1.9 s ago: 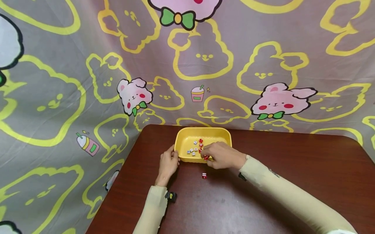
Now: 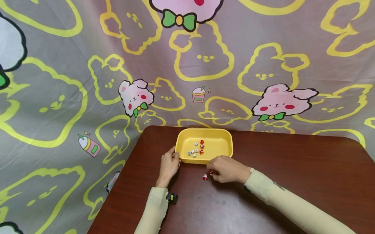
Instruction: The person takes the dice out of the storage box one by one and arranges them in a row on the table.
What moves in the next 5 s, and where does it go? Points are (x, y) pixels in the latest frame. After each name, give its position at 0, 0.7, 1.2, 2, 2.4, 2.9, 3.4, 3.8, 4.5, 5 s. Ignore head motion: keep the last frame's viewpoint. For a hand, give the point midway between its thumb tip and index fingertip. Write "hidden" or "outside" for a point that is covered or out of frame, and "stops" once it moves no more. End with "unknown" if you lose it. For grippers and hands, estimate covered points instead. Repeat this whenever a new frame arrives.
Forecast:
right hand: (212, 175) (213, 178) (213, 179) (212, 179) (212, 179) (212, 179) (211, 178) (212, 176) (209, 170) (208, 167)

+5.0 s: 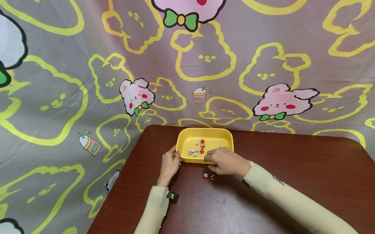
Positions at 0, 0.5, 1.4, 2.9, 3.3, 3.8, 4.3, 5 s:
right hand: (209, 166) (207, 162) (203, 156) (203, 150) (203, 149) (202, 149) (202, 150) (203, 153)

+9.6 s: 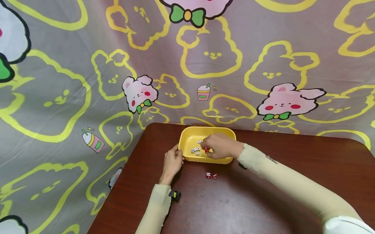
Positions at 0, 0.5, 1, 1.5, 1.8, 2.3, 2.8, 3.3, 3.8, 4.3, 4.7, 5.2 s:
red die: (207, 150) (210, 155) (213, 160) (215, 165) (216, 168) (218, 173) (219, 175) stops
right hand: (206, 153) (209, 157) (212, 163) (216, 168) (217, 170) (219, 175) stops

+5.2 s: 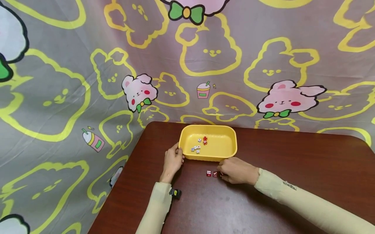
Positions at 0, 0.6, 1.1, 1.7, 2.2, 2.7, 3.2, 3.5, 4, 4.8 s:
right hand: (221, 176) (221, 177) (221, 176) (219, 172) (216, 165) (214, 158) (211, 152) (208, 149) (207, 145) (205, 139)

